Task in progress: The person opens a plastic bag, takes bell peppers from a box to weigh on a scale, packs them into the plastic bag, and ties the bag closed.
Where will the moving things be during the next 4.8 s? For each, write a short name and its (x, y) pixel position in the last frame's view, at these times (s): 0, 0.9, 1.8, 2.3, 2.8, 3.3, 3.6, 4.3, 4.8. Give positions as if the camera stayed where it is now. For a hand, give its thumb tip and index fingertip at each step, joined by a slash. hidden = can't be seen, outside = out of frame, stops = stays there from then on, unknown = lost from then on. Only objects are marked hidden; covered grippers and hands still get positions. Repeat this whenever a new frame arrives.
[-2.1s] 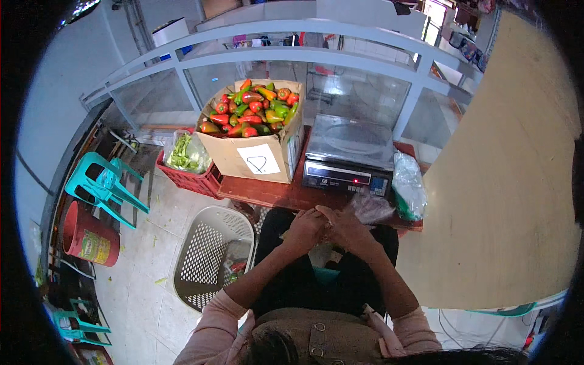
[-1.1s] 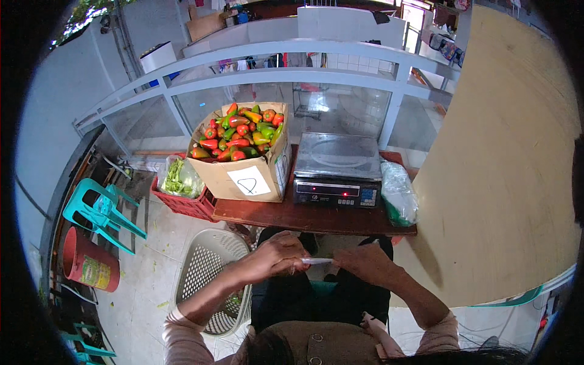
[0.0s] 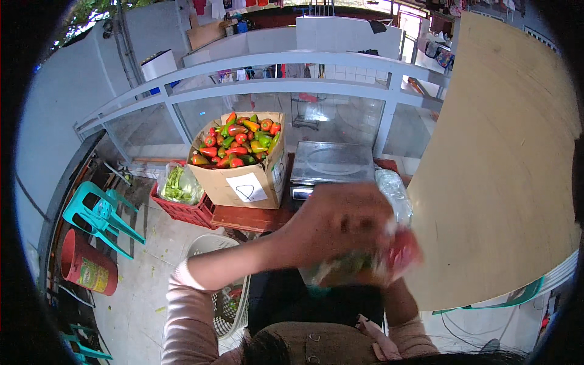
clear plastic bag of red and green peppers: (370, 260) (335, 231) (361, 230) (371, 282) (358, 227) (374, 272) (359, 242) (336, 240) (356, 258)
left hand: (381, 239)/(383, 227) (337, 215)/(337, 213) (349, 214)/(346, 208) (374, 263)/(383, 255) (352, 214)/(352, 208) (376, 254)/(380, 243) (353, 215)/(352, 209) (333, 227)/(332, 222) (345, 245)/(348, 237)
right hand: (362, 239)/(355, 232) (374, 212)/(376, 212) (346, 237)/(341, 245) (391, 241)/(384, 243) (352, 234)/(343, 232) (387, 246)/(381, 242) (366, 233)/(353, 224) (341, 234)/(334, 241) (359, 239)/(357, 235)

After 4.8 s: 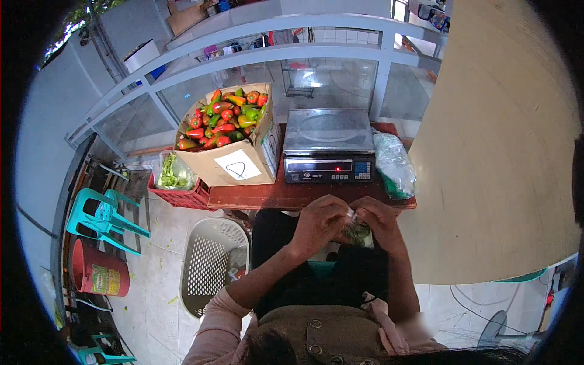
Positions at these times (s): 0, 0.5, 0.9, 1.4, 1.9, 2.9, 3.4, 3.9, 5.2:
clear plastic bag of red and green peppers: (357, 233) (332, 208) (326, 210) (331, 198) (329, 198) (326, 199) (328, 201) (333, 202) (334, 204)
left hand: (344, 219)/(347, 210) (329, 205)/(328, 206) (323, 194)/(319, 194) (327, 186)/(325, 185) (325, 190)/(323, 187) (324, 188)/(324, 185) (327, 188)/(325, 187) (328, 187)/(325, 184) (330, 196)/(328, 187)
right hand: (359, 211)/(357, 207) (331, 218)/(327, 220) (330, 197)/(332, 194) (333, 178)/(335, 187) (332, 186)/(334, 183) (328, 190)/(331, 187) (331, 187)/(333, 184) (331, 186)/(334, 179) (333, 188)/(336, 186)

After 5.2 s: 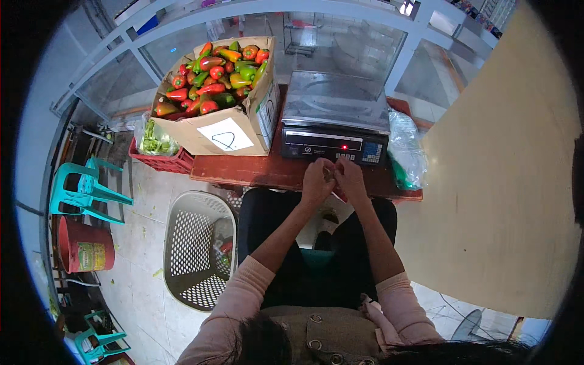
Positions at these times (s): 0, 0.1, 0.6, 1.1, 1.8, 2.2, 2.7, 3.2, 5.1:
clear plastic bag of red and green peppers: (335, 187) (336, 188) (349, 198) (358, 205) (297, 254) (296, 244) (297, 217) (317, 206) (231, 234)
left hand: (331, 176)/(330, 167) (334, 178)/(333, 167) (347, 185)/(347, 175) (354, 200)/(354, 193) (298, 265)/(304, 247) (301, 247)/(305, 235) (283, 192)/(297, 190) (254, 190)/(260, 172) (243, 243)/(243, 241)
right hand: (335, 168)/(339, 166) (336, 169)/(340, 167) (351, 178)/(355, 179) (363, 194)/(362, 197) (328, 252)/(324, 260) (335, 236)/(336, 249) (316, 216)/(311, 210) (318, 213)/(325, 196) (342, 234)/(341, 224)

